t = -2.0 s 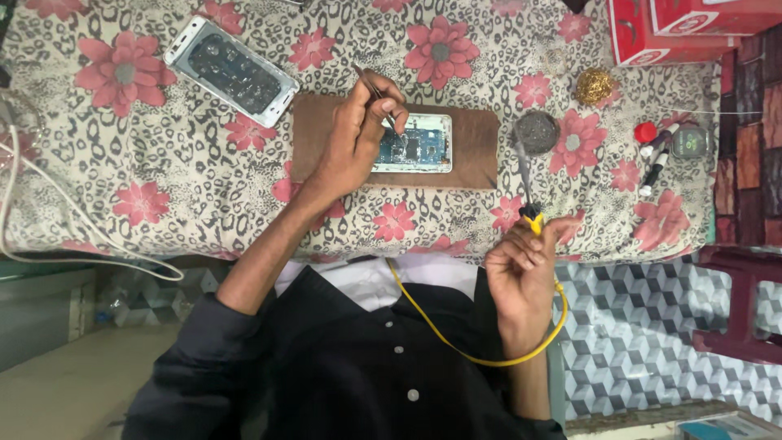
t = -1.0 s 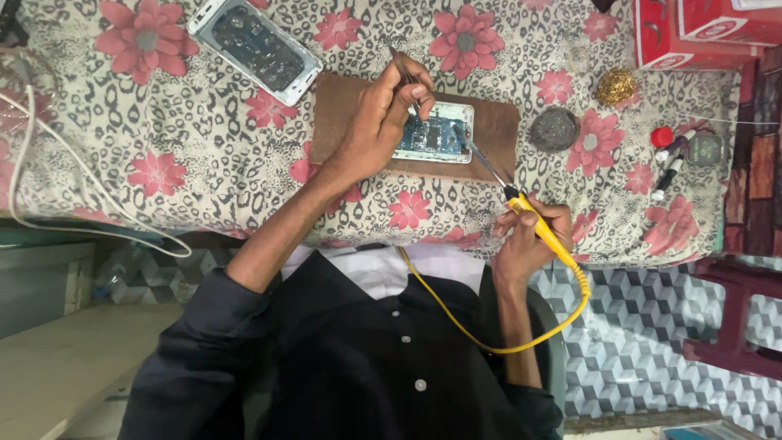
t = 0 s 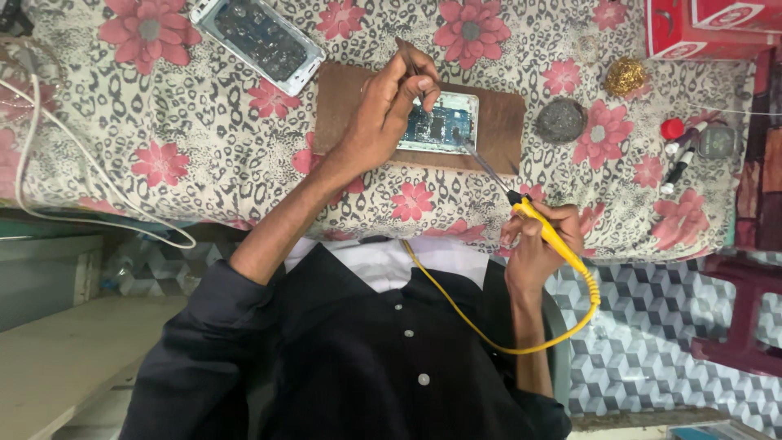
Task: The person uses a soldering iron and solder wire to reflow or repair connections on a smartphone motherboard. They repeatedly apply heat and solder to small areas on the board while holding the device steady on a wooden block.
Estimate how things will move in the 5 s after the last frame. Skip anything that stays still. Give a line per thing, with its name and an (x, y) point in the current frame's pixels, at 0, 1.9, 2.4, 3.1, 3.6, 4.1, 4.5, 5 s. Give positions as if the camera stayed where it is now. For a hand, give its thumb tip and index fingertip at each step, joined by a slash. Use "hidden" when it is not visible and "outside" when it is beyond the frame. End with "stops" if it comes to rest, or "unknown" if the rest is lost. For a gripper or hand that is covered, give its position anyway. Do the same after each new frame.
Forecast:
yellow soldering iron: (527, 209) (510, 195) (511, 194) (537, 186) (541, 171) (530, 173) (527, 179) (532, 182)
metal tweezers: (412, 71) hidden hidden (392, 97) (386, 86) (381, 97) (382, 106) (384, 106)
right hand: (534, 213)/(540, 211) (518, 198)/(522, 200) (517, 195)/(527, 194) (532, 194)/(552, 183) (564, 162)/(552, 169) (551, 165)/(541, 171) (545, 171)/(536, 180) (552, 175)/(542, 184)

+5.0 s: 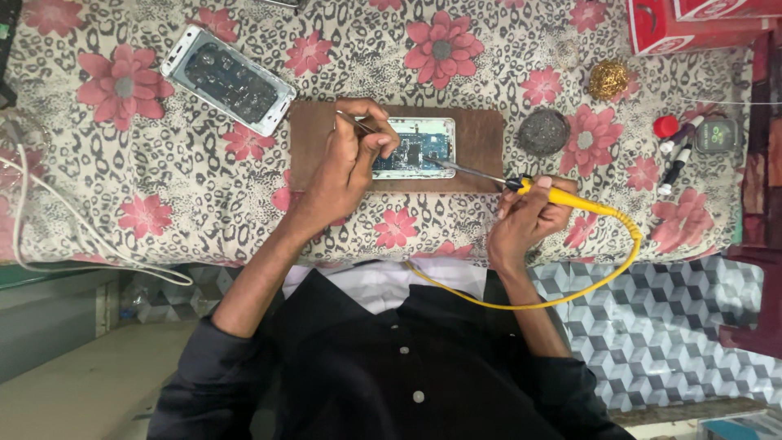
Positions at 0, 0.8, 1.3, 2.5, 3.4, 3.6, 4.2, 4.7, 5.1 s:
right hand: (546, 178)/(537, 188) (535, 185)/(540, 197) (533, 182)/(528, 193) (538, 176)/(527, 189) (533, 167)/(525, 183) stops

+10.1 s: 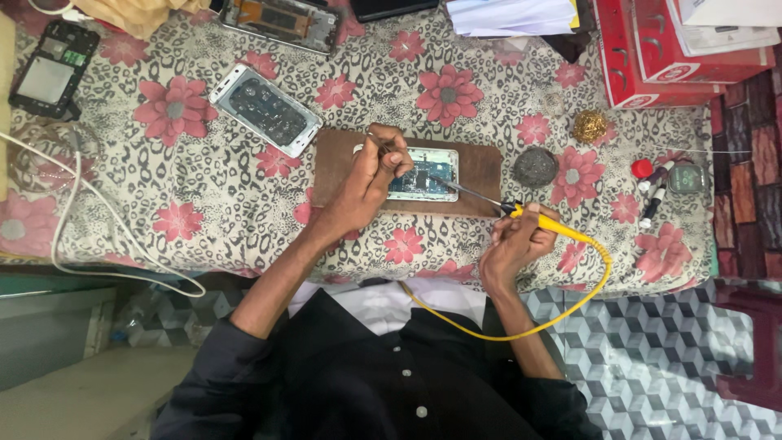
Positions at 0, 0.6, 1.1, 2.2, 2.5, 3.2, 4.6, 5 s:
right hand: (536, 204)/(528, 210) (536, 202)/(530, 211) (531, 204)/(523, 213) (533, 205)/(525, 215) (534, 204)/(527, 215) (532, 205)/(526, 212) (518, 200)/(513, 207) (515, 203)/(513, 211)

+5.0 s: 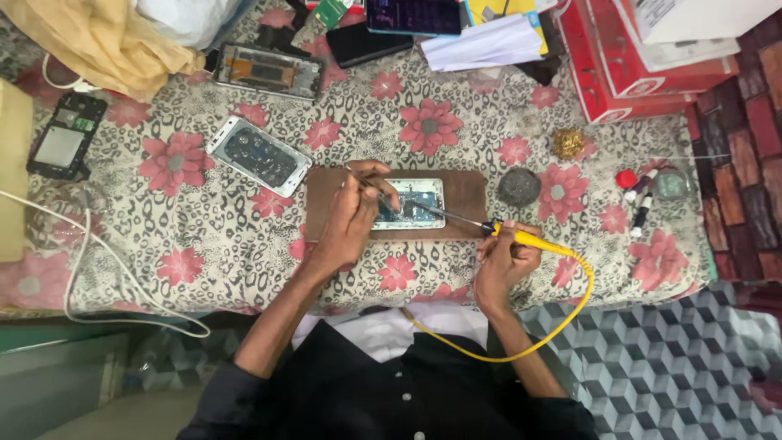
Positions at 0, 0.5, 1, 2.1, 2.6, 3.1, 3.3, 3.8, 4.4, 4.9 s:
yellow soldering iron: (499, 230) (501, 230) (505, 234) (506, 233) (511, 234) (511, 235) (509, 235) (515, 236) (510, 234) (508, 237)
left hand: (376, 183)/(385, 169) (379, 185)/(387, 177) (382, 187)/(391, 181) (383, 186)/(393, 183) stops
right hand: (510, 221)/(508, 229) (514, 224)/(516, 227) (518, 228)/(516, 231) (519, 224)/(519, 232) (528, 224)/(523, 233) (526, 226)/(524, 234) (524, 226)/(523, 236) (528, 229)/(527, 235) (524, 225)/(525, 234) (521, 227)/(522, 236)

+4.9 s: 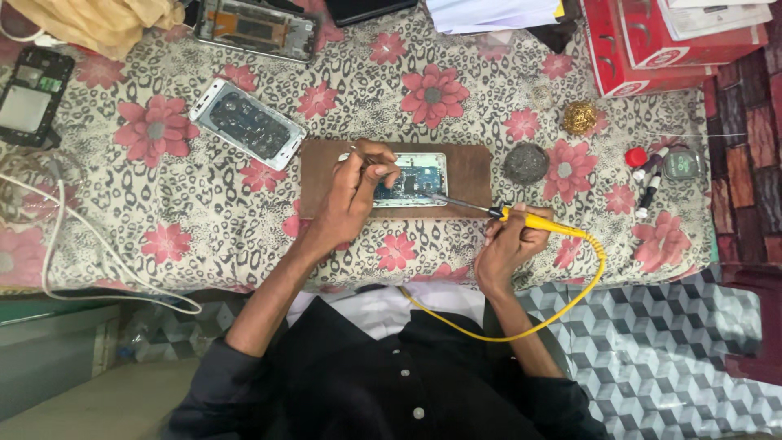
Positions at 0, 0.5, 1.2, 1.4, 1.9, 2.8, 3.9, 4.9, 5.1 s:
left hand: (381, 163)/(390, 161) (380, 160)/(389, 157) (368, 152)/(379, 147) (371, 157)/(379, 152) (374, 159)/(381, 156) (384, 170)/(393, 162) (385, 169)/(392, 166) (377, 174)/(386, 172) (375, 173)/(385, 173)

